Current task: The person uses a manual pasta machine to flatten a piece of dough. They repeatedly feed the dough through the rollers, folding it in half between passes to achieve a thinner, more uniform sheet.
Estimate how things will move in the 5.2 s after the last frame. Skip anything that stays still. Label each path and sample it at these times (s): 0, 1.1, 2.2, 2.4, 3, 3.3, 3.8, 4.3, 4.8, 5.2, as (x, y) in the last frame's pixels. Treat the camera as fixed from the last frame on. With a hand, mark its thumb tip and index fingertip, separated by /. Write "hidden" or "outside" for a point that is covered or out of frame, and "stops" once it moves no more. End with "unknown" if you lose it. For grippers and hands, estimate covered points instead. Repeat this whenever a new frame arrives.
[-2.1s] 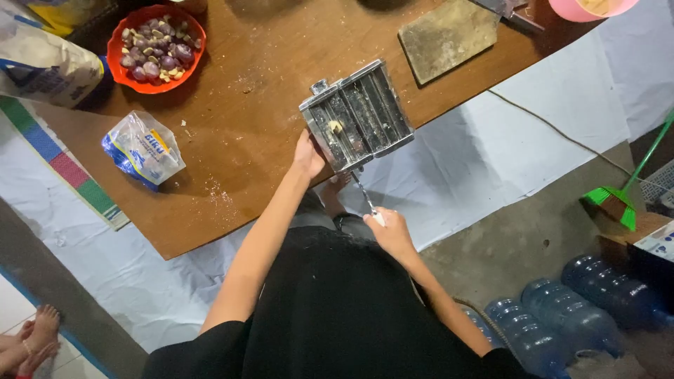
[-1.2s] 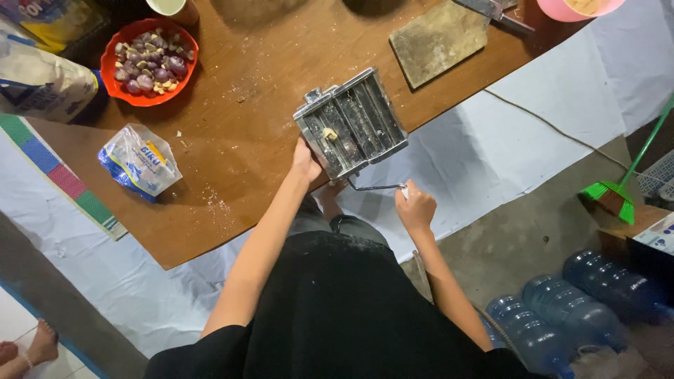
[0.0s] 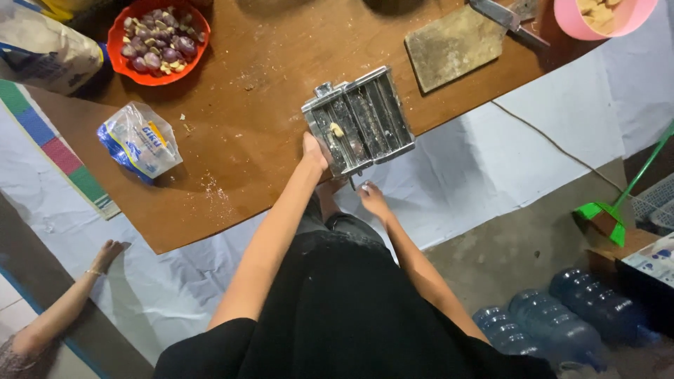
pale yellow piece of dough: (336, 130) (336, 130) (331, 116) (329, 114) (330, 114) (329, 114) (330, 117) (334, 123) stops
metal pasta machine with hand crank: (359, 123) (357, 112) (354, 105) (353, 102) (355, 104) (353, 104) (354, 106) (356, 112) (361, 118) (363, 122)
left hand: (318, 123)/(332, 117) (311, 118)/(326, 118) (307, 117)/(316, 111) (308, 114)/(316, 107) (313, 108)/(319, 103) (311, 105)/(316, 102) (309, 102)/(320, 103) (313, 122)/(323, 120) (321, 123)/(324, 119) (319, 122)/(321, 114)
right hand: (357, 188)/(358, 188) (300, 204)/(312, 210) (365, 202)/(368, 209) (368, 199)/(370, 205) (378, 194)/(378, 199) (384, 191)/(384, 196) (394, 182)/(395, 187) (400, 174)/(400, 177) (381, 171)/(383, 167) (364, 181)/(368, 175)

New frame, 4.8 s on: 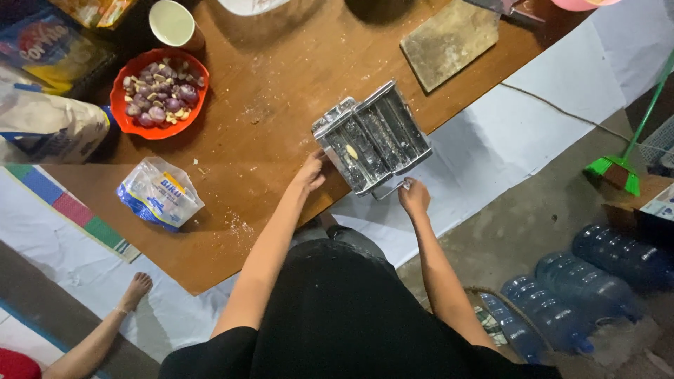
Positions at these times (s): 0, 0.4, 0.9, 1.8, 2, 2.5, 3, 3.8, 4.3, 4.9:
pale yellow piece of dough: (351, 152) (352, 152) (349, 149) (349, 144) (350, 143) (318, 154) (312, 162) (344, 195) (349, 185) (346, 174)
left hand: (336, 154)/(338, 148) (335, 153)/(335, 144) (333, 159)/(332, 142) (328, 159)/(327, 145) (328, 159)/(327, 143) (321, 156)/(321, 141) (312, 160)/(310, 151) (328, 201)/(344, 185) (333, 195)/(330, 192) (324, 186)/(323, 178)
right hand: (402, 186)/(403, 181) (384, 196)/(386, 188) (346, 221)/(350, 225) (346, 252)/(352, 253) (363, 247)/(369, 249) (417, 211)/(419, 222) (415, 187)/(417, 180) (369, 182)/(358, 200) (367, 180)/(368, 179) (367, 167)/(368, 167)

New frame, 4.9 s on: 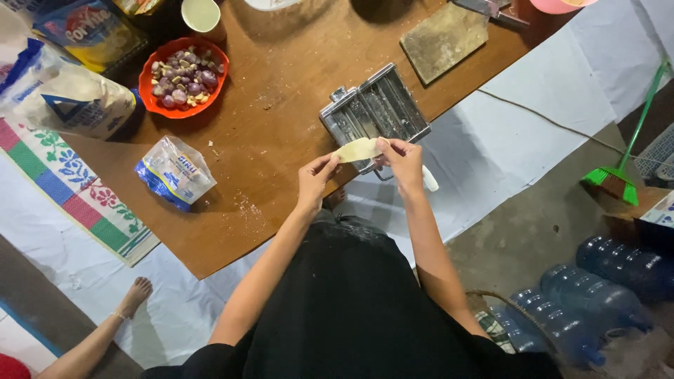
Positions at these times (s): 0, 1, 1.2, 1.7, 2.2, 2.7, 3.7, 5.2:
pale yellow piece of dough: (357, 149) (344, 152) (343, 152) (348, 159) (353, 164) (349, 167) (348, 168) (350, 179)
left hand: (337, 157)/(336, 151) (338, 159)/(340, 152) (334, 159)/(338, 152) (339, 162)/(342, 156) (342, 167)/(344, 162) (341, 169)/(335, 163) (338, 165)/(336, 157) (348, 179)/(343, 175)
right hand: (377, 139)/(377, 141) (342, 160)/(346, 158) (340, 164)/(342, 159) (358, 155)/(356, 152) (359, 158)/(363, 153) (359, 162)/(359, 158) (354, 167)/(356, 160) (349, 179)/(353, 177)

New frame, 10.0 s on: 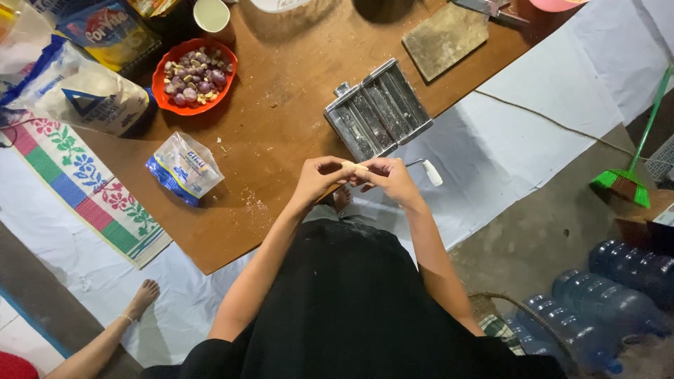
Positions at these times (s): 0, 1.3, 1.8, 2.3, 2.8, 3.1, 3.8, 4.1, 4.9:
pale yellow piece of dough: (354, 167) (354, 170) (350, 172) (349, 170) (356, 168) (354, 150) (363, 122) stops
left hand: (354, 170)/(351, 162) (352, 168)/(352, 163) (355, 178)/(351, 170) (353, 177)/(350, 168) (353, 166)/(352, 164) (357, 155)/(354, 147) (363, 123)/(369, 121) (368, 123)/(373, 122) (328, 132)/(329, 132)
right hand: (355, 173)/(353, 169) (358, 169)/(358, 168) (355, 174)/(355, 171) (353, 171)/(355, 169) (357, 173)/(358, 171) (378, 161)/(379, 153) (419, 174)/(431, 160) (418, 168)/(423, 166) (387, 175)/(400, 172)

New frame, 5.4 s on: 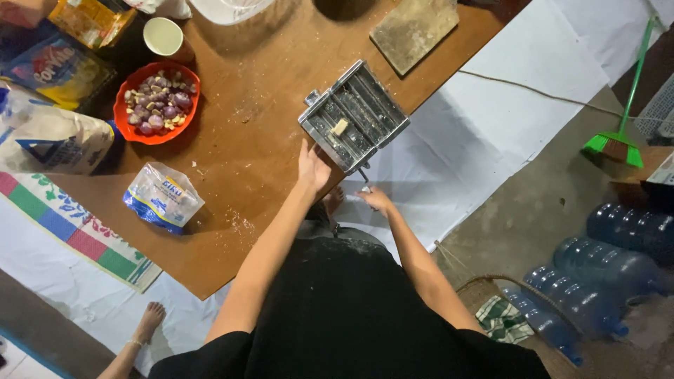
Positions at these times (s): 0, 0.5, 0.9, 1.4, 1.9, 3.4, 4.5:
left hand: (304, 137)/(324, 133) (306, 134)/(325, 128) (304, 133)/(325, 127) (305, 130)/(326, 124) (308, 128)/(325, 126) (317, 136)/(328, 132) (321, 138)/(329, 133)
right hand: (355, 192)/(361, 195) (336, 218)/(344, 224) (335, 228)/(347, 232) (353, 224)/(369, 232) (392, 199)/(401, 207) (394, 173)/(398, 170) (341, 224)/(353, 222)

